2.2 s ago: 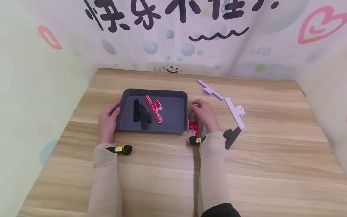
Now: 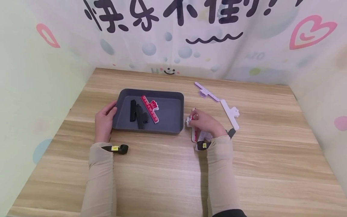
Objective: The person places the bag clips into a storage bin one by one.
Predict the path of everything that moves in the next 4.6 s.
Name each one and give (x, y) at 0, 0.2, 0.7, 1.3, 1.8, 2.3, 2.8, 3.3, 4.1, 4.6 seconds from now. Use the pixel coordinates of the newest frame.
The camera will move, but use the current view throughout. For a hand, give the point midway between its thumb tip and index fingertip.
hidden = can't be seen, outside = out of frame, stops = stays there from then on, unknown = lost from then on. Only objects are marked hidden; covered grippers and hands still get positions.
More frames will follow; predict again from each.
red and white bag clip: (193, 125) (193, 123) (193, 119) (197, 108) (191, 100) (180, 99) (175, 103) (173, 101) (165, 108) (162, 115)
right hand: (189, 120) (192, 118) (195, 114) (202, 104) (197, 98) (186, 98) (181, 99) (176, 100) (166, 107) (162, 112)

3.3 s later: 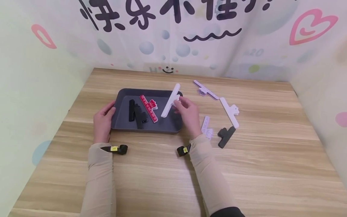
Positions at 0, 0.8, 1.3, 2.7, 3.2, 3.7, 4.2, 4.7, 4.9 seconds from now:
red and white bag clip: (172, 100) (163, 107) (161, 114) (157, 113) stops
right hand: (175, 99) (165, 106) (161, 111) (158, 116) (160, 117) (163, 114) (175, 108) (189, 110) (195, 112)

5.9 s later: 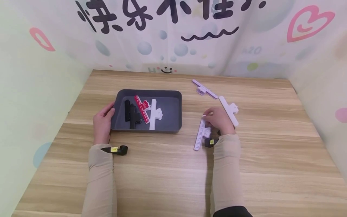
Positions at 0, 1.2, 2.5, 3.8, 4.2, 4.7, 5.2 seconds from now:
lavender bag clip: (202, 133) (195, 126) (193, 118) (197, 111) (196, 108) (193, 102) (181, 101)
right hand: (203, 117) (197, 115) (195, 116) (198, 111) (198, 108) (195, 103) (184, 103)

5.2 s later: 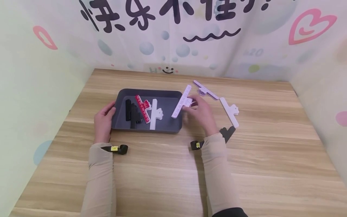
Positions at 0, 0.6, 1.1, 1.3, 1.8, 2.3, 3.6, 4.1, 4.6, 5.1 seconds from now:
lavender bag clip: (183, 101) (173, 104) (167, 109) (167, 111) (165, 113) (166, 114) stops
right hand: (185, 104) (176, 105) (170, 109) (168, 110) (167, 113) (167, 114) (189, 101) (207, 100) (228, 102) (225, 105)

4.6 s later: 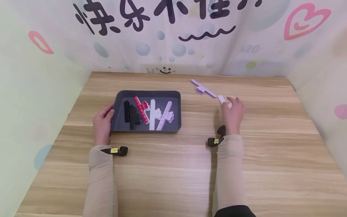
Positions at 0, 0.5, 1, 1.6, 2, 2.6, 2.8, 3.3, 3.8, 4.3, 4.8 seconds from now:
white bag clip: (227, 106) (225, 107) (215, 107) (208, 110) (203, 110) (205, 110) (205, 112) (207, 109) (201, 104) (195, 100) (183, 101)
right hand: (225, 100) (222, 103) (217, 106) (210, 109) (203, 112) (206, 109) (206, 109) (208, 104) (202, 98) (197, 97) (184, 99)

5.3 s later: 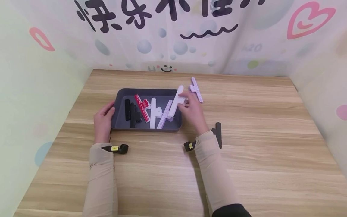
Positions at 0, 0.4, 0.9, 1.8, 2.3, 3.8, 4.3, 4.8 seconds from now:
white bag clip: (177, 101) (172, 103) (168, 108) (166, 112) stops
right hand: (178, 100) (173, 105) (169, 110) (166, 112) (165, 111) (188, 108) (198, 114) (202, 117)

